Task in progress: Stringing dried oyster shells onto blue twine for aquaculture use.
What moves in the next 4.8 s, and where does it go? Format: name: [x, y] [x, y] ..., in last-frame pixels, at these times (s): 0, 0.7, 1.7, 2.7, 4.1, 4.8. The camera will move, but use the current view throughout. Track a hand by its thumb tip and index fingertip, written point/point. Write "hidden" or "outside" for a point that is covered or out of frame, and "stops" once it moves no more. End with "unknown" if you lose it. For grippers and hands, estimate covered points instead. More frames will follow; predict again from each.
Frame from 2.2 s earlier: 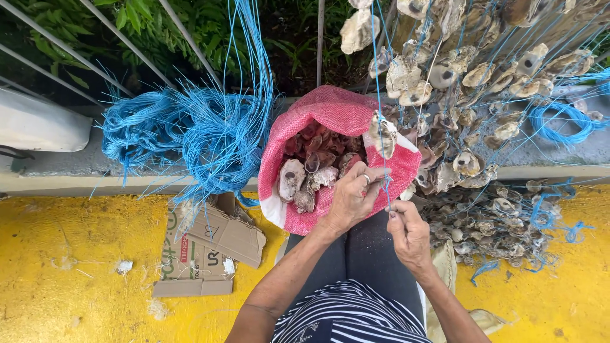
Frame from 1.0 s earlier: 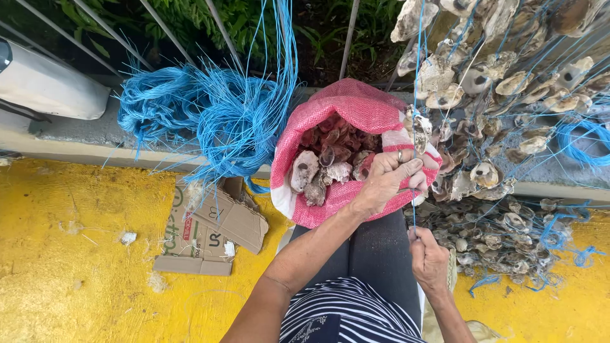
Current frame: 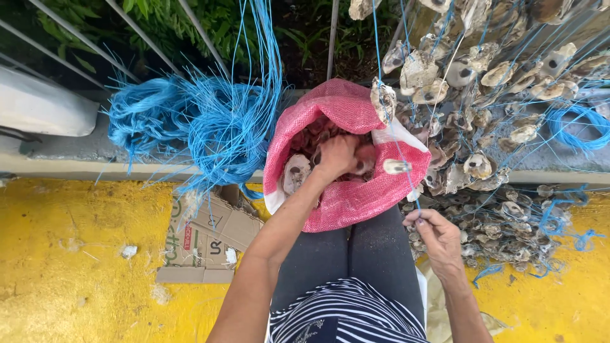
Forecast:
large white oyster shell: hidden [349, 163] [355, 163] [355, 182] [340, 217] [338, 216]
small white oyster shell: [396, 167] [389, 137] [386, 129] [387, 131] [351, 137] [339, 141]
blue twine strung with shells: [383, 102] [360, 79] [358, 70] [361, 73] [347, 76] [350, 75]
left hand: [350, 157]/[350, 150] [341, 154]/[349, 143] [343, 159]/[347, 144] [347, 165]/[353, 152] [344, 207]/[347, 203] [339, 201]/[340, 198]
right hand: [418, 221]/[410, 217] [406, 192]/[401, 185] [372, 171]/[373, 168] [392, 176]/[383, 175] [358, 202]/[353, 199] [358, 192]/[356, 187]

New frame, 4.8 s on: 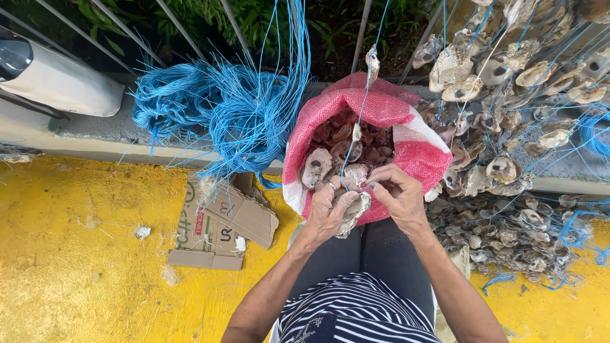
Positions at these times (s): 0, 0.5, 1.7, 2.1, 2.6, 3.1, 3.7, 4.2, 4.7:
large white oyster shell: [352, 210] [346, 217] [359, 195] [360, 183] [336, 158] [353, 170] [364, 174] [375, 176] [377, 177]
small white oyster shell: [356, 133] [369, 144] [367, 144] [367, 142] [367, 138] [376, 145] [386, 145] [398, 144] [402, 141]
blue twine strung with shells: [372, 67] [366, 77] [376, 77] [374, 78] [373, 79] [373, 76] [377, 78] [386, 79] [390, 81]
left hand: [354, 194]/[355, 191] [356, 203]/[357, 201] [360, 192]/[358, 183] [359, 171]/[356, 167] [351, 175]/[348, 171] [345, 168]/[344, 169] [348, 173]/[344, 169] [371, 175]/[368, 171] [379, 166]/[375, 163]
right hand: [373, 186]/[371, 181] [365, 200]/[361, 192] [374, 190]/[372, 192] [371, 175]/[361, 174] [360, 167]/[354, 166] [367, 171]/[362, 163] [382, 169]/[379, 163] [382, 171]/[378, 165] [385, 168]/[383, 163]

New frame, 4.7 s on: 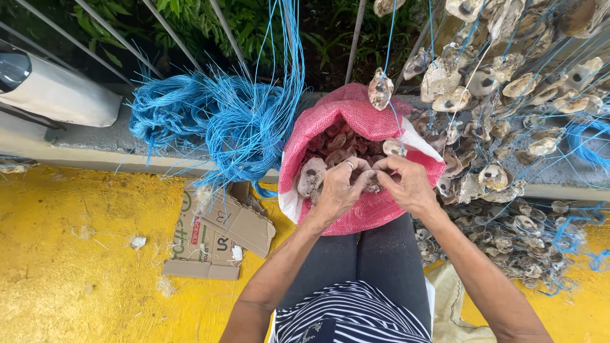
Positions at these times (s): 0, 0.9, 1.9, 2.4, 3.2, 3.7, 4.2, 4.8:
large white oyster shell: [371, 183] [369, 183] [373, 183] [357, 193] [358, 184] [361, 183] stops
small white oyster shell: [394, 148] [391, 148] [375, 159] [390, 149] [385, 145] [385, 149] [388, 145] [381, 149]
blue twine strung with shells: [380, 90] [386, 91] [380, 101] [386, 92] [381, 99] [385, 100] [369, 82] [386, 94]
left hand: [372, 172]/[369, 169] [363, 178]/[362, 172] [369, 187]/[369, 181] [357, 173]/[355, 169] [357, 176]/[354, 168] [357, 176]/[354, 172] [359, 171]/[355, 157] [357, 168]/[355, 158]
right hand: [378, 174]/[377, 170] [372, 172]/[372, 170] [371, 173]/[371, 176] [366, 166]/[365, 161] [363, 167]/[364, 165] [362, 172]/[366, 169] [365, 169]/[365, 158] [364, 167]/[363, 168]

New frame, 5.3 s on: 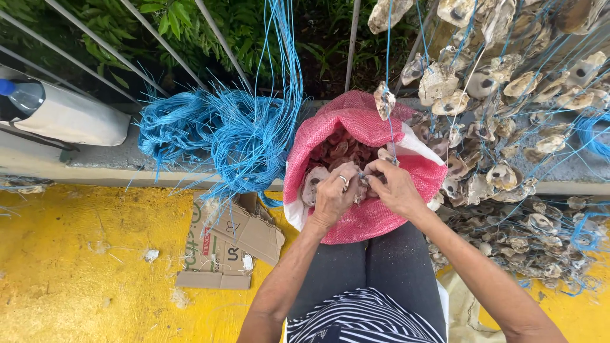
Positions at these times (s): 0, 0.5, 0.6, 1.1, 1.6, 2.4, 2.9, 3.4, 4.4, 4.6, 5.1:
pink woven sack of shells: [363, 166] [363, 166] [363, 166] [363, 166] [363, 166] [363, 166] [363, 166] [363, 166] [363, 166] [357, 161] [361, 138]
large white oyster shell: [361, 189] [363, 187] [365, 185] [366, 189] [365, 206] [356, 223] [459, 214] [442, 194] hidden hidden hidden
small white oyster shell: [387, 156] [389, 166] [390, 169] [404, 175] [404, 169] [393, 170] hidden hidden hidden hidden hidden
blue twine strung with shells: [384, 101] [368, 102] [371, 104] [383, 110] [374, 105] [369, 103] [429, 72] [426, 70] [420, 79] stops
left hand: [356, 177]/[355, 171] [363, 183]/[361, 174] [362, 184]/[362, 176] [363, 188]/[362, 175] [376, 198]/[372, 209] [362, 207]/[365, 216] [370, 83]/[377, 75] outside [360, 153]/[352, 147] [359, 127]/[352, 118] [361, 74]/[355, 63]
right hand: [370, 176]/[368, 173] [374, 189]/[374, 182] [377, 193]/[376, 188] [390, 199]/[387, 192] [396, 199]/[384, 183] [393, 201]/[378, 194] [492, 212]/[507, 199] [468, 204]/[463, 185] [408, 179]/[407, 171] [370, 163]/[363, 141] [385, 116]/[401, 75]

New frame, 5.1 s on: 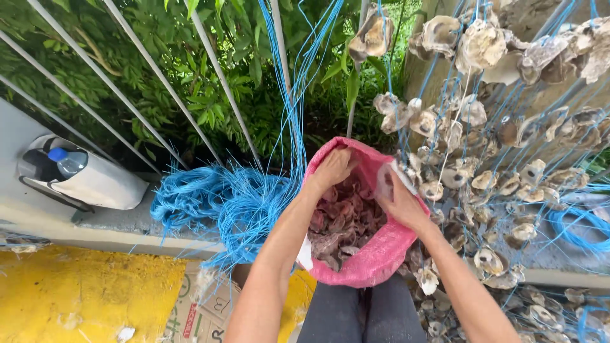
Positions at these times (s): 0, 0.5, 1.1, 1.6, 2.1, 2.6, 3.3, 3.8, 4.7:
pink woven sack of shells: [358, 213] [354, 208] [343, 223] [340, 203] [354, 204] [345, 210] stops
left hand: [356, 159]/[351, 151] [331, 198]/[327, 190] [304, 252]/[296, 238] [312, 235]/[309, 219] [323, 227]/[316, 218] [295, 246]/[292, 236] [300, 251]/[289, 233] [294, 250]/[284, 232] [299, 253]/[292, 232]
right hand: [378, 196]/[390, 162] [370, 197]/[373, 176] [381, 195]/[377, 195] [363, 170]/[355, 174] [383, 166]/[380, 164] [323, 257]/[302, 222] [314, 225]/[307, 220] [356, 192]/[348, 185] [334, 232]/[322, 225]

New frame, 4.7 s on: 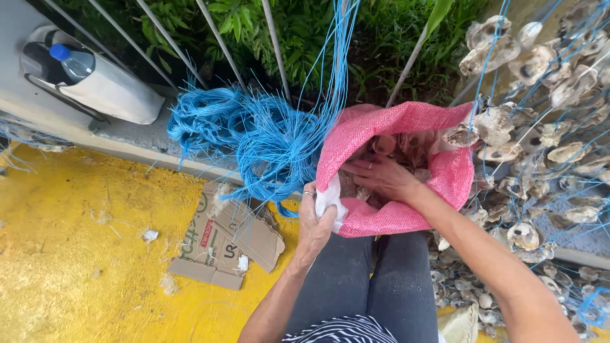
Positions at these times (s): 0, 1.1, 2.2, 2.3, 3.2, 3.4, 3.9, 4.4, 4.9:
hanging bunch of blue twine strands: [338, 65] [338, 65] [338, 65] [338, 65] outside [387, 16] [389, 17] [384, 18] [368, 39]
left hand: [331, 206]/[326, 183] [359, 189]/[362, 179] [392, 151]/[387, 143] [416, 75]/[416, 70] outside/[416, 27] [400, 17]/[411, 50] [400, 34]/[410, 63] [390, 32]/[399, 59] [371, 55]/[368, 79]
right hand: [368, 187]/[355, 178] [369, 171]/[357, 156] [383, 162]/[376, 150] [383, 164]/[376, 153] outside outside outside outside outside

